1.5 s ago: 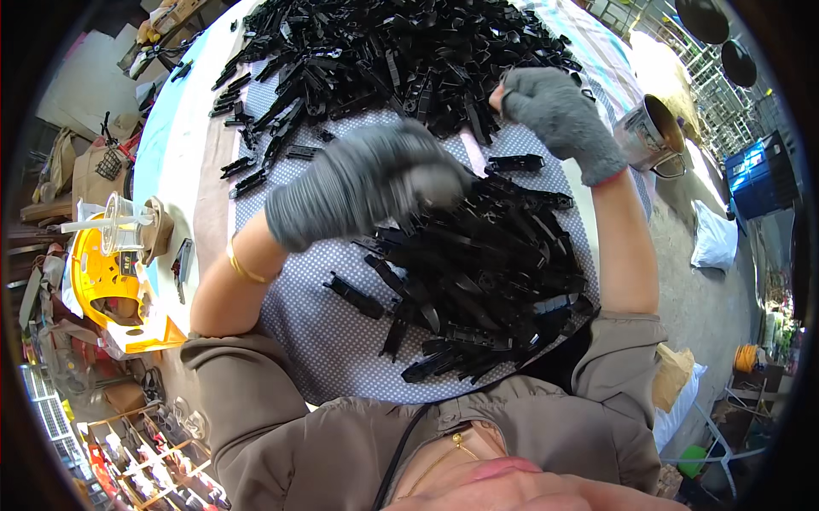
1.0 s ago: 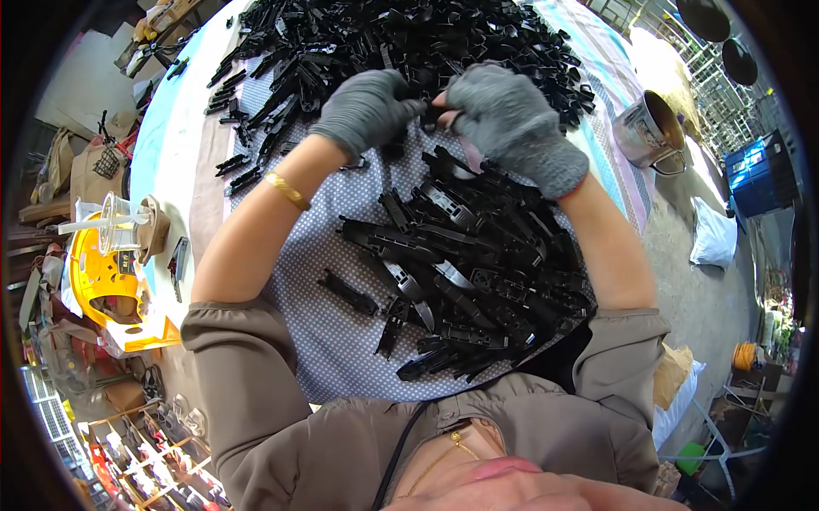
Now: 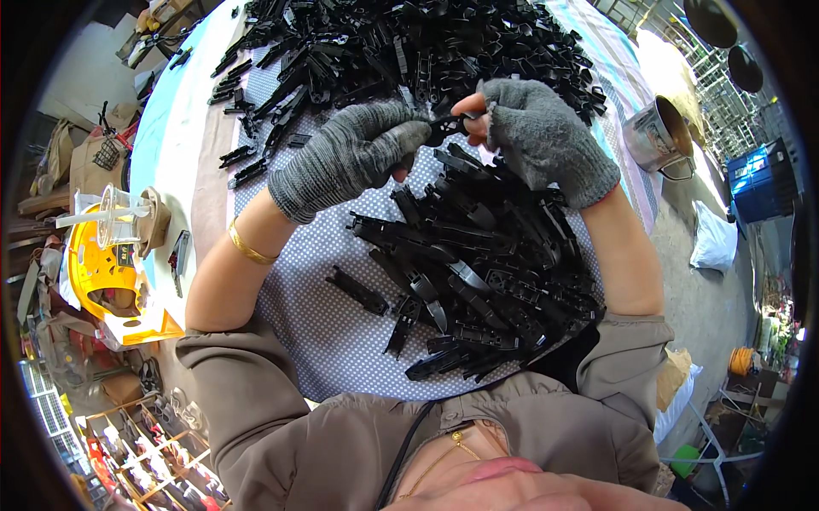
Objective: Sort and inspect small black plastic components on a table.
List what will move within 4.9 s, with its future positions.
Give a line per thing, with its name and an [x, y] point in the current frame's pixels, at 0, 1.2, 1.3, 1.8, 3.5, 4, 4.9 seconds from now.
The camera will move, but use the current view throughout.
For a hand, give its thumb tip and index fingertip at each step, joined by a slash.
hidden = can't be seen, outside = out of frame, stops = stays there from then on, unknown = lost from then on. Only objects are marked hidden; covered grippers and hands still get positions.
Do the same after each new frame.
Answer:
long black plastic part: [442, 126] [457, 132] [463, 137] hidden hidden hidden hidden
long black plastic part: hidden hidden hidden hidden [417, 119] [446, 123] [482, 151]
left hand: [423, 128]/[427, 142] [432, 138]/[436, 138] [440, 142]/[445, 140] [473, 245]/[481, 202] [413, 97]/[414, 71] [431, 136]/[445, 113] [463, 161]/[464, 148]
right hand: [475, 122]/[458, 105] [486, 94]/[459, 120] [506, 72]/[459, 107] [515, 55]/[455, 84] [469, 91]/[460, 76] [474, 107]/[467, 103] [476, 112]/[451, 109]

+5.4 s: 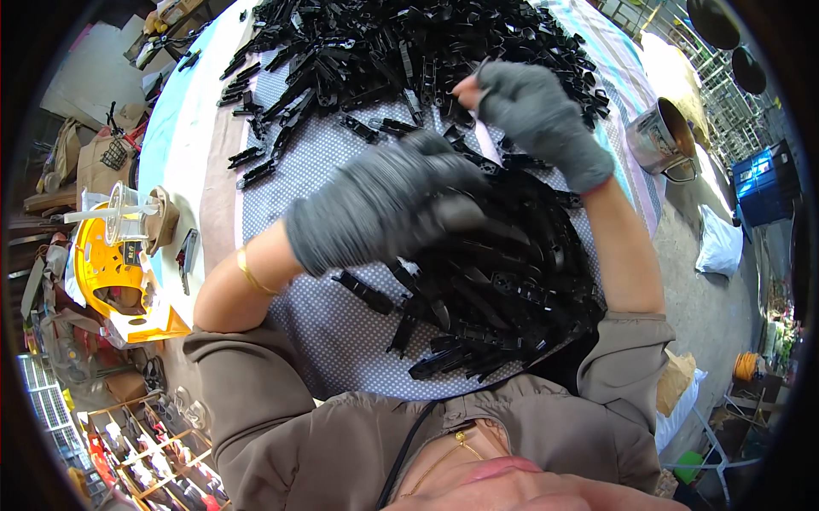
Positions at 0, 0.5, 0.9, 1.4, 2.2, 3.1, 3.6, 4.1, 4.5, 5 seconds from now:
long black plastic part: [360, 128] [365, 110] [452, 113] [451, 110] hidden hidden hidden hidden hidden hidden
long black plastic part: hidden hidden hidden hidden hidden hidden hidden [378, 94] [440, 115] [451, 126]
left hand: [460, 196]/[469, 168] [375, 116]/[373, 96] [432, 122]/[437, 104] [432, 122]/[432, 117] [430, 242]/[431, 171] [413, 143]/[396, 88] [382, 124]/[367, 109] [372, 109]/[375, 92] [429, 128]/[431, 124] [436, 137]/[442, 128]
right hand: [470, 97]/[459, 97] [471, 115]/[465, 108] [484, 99]/[464, 99] [475, 128]/[467, 111] [466, 77]/[437, 99] [434, 141]/[437, 126] [430, 130]/[438, 121] [471, 105]/[464, 92] [472, 100]/[460, 101] [468, 102]/[456, 110]

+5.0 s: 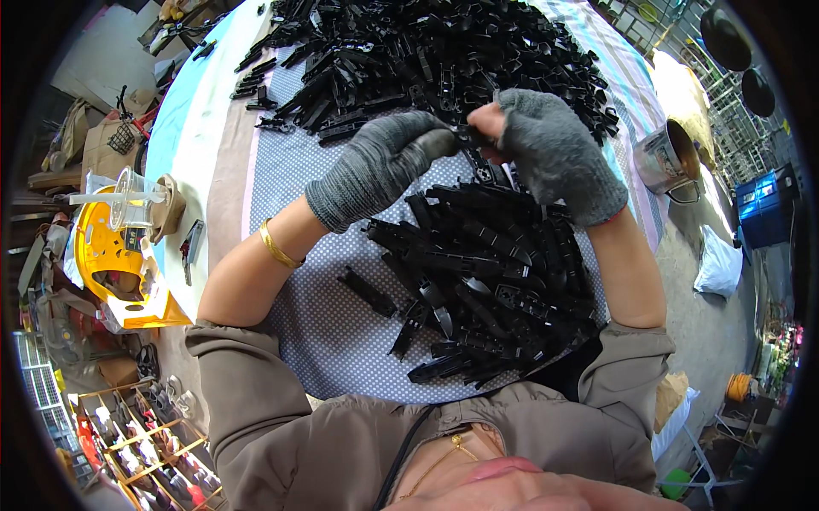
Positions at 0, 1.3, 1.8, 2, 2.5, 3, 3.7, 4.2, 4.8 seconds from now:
long black plastic part: [339, 130] [370, 133] [451, 108] [452, 107] [476, 143] hidden hidden hidden hidden
long black plastic part: hidden hidden hidden hidden hidden hidden [378, 118] [455, 127] [439, 114]
left hand: [451, 146]/[456, 137] [365, 130]/[364, 111] [433, 117]/[445, 115] [435, 120]/[442, 113] [453, 145]/[455, 140] [466, 234]/[470, 197] [388, 100]/[392, 82] [438, 129]/[446, 117] [424, 123]/[428, 122]
right hand: [485, 115]/[472, 121] [461, 114]/[464, 104] [469, 95]/[461, 99] [465, 97]/[464, 110] [468, 99]/[445, 86] [485, 71]/[476, 91] [464, 103]/[452, 99] [465, 88]/[460, 106] [460, 100]/[456, 114]

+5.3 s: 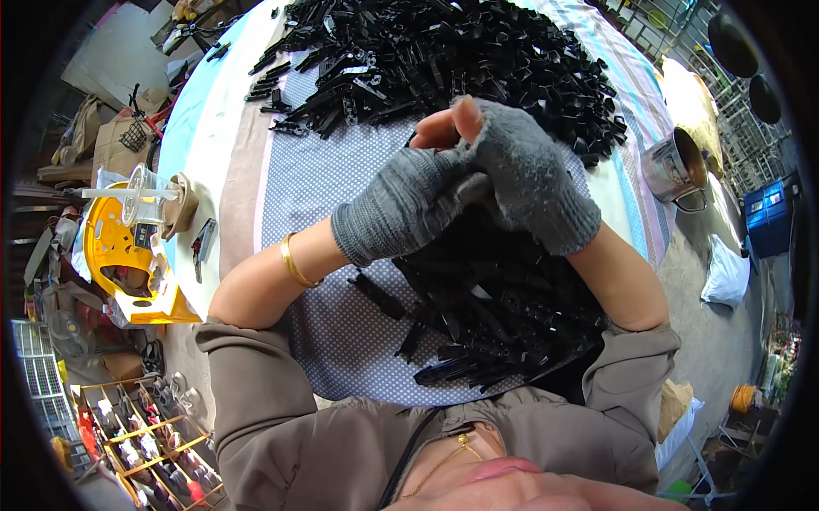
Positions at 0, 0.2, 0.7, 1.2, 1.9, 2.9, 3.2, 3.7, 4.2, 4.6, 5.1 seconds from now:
long black plastic part: hidden hidden hidden [380, 78] [455, 123] [480, 149] hidden hidden hidden hidden hidden
long black plastic part: hidden hidden [394, 116] [394, 116] [394, 116] [394, 116] [394, 116] [399, 119] [446, 120] [465, 123] [458, 114]
left hand: [482, 183]/[486, 168] [482, 243]/[491, 206] [364, 103]/[369, 89] [384, 85]/[385, 72] [441, 133]/[446, 125] [477, 171]/[480, 160] [485, 199]/[491, 179] [398, 126]/[394, 110] [428, 122]/[435, 91] [450, 141]/[450, 122] [443, 130]/[449, 120]
right hand: [474, 110]/[430, 125] [498, 73]/[479, 88] [481, 127]/[493, 115] [472, 130]/[491, 121] [477, 117]/[466, 109] [491, 74]/[452, 102] [488, 83]/[437, 119] [484, 130]/[489, 119] [476, 108]/[474, 113] [477, 109]/[472, 103] [484, 92]/[476, 108]

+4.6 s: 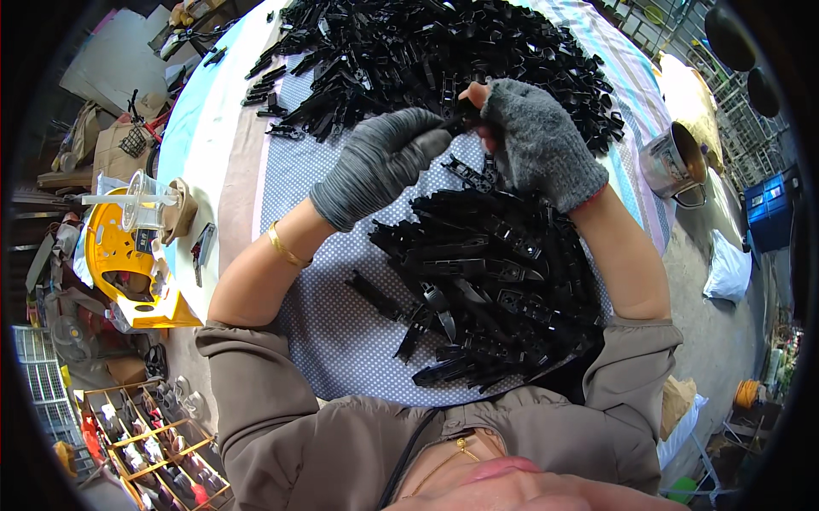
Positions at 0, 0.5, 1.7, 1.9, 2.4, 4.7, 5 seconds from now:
long black plastic part: hidden hidden [406, 155] [410, 132] [403, 164] hidden hidden
left hand: [445, 142]/[445, 122] [437, 130]/[444, 120] [422, 141]/[403, 129] [422, 146]/[415, 126] [400, 166]/[400, 152] [490, 190]/[490, 174] [457, 176]/[469, 156]
right hand: [472, 109]/[467, 103] [478, 92]/[472, 108] [473, 118]/[491, 108] [472, 119]/[486, 103] [482, 103]/[488, 84] [495, 141]/[442, 115] [544, 86]/[556, 78]

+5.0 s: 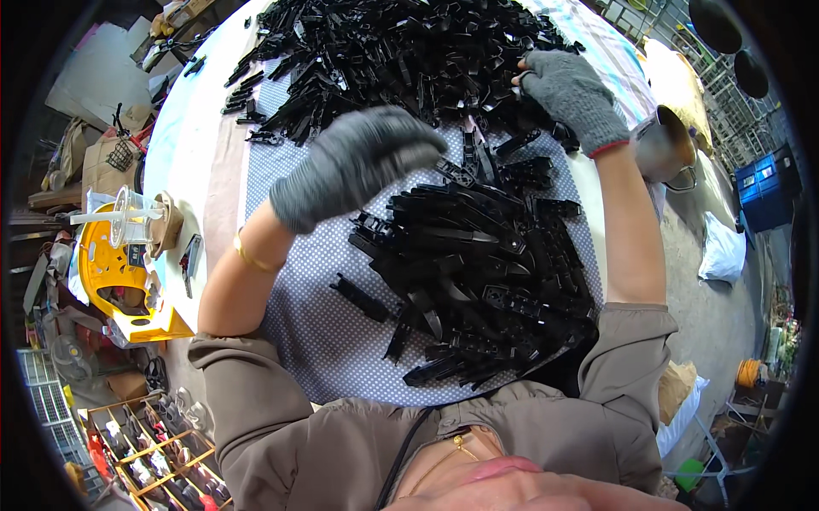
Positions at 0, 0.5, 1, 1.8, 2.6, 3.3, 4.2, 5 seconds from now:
long black plastic part: hidden [429, 91] [434, 103] [430, 113] hidden hidden hidden hidden
long black plastic part: hidden hidden hidden hidden hidden [409, 110] [435, 110] [435, 111]
left hand: [431, 174]/[443, 152] [412, 98]/[428, 84] [425, 121]/[427, 110] [416, 122]/[417, 121] [464, 183]/[467, 170] [404, 125]/[387, 106] [430, 134]/[436, 114] [419, 122]/[429, 114]
right hand: [520, 76]/[532, 67] [511, 63]/[508, 54] [461, 87]/[445, 85] [453, 96]/[443, 98] [452, 140]/[406, 106] [488, 106]/[494, 96] [454, 95]/[438, 88] [447, 95]/[459, 125]

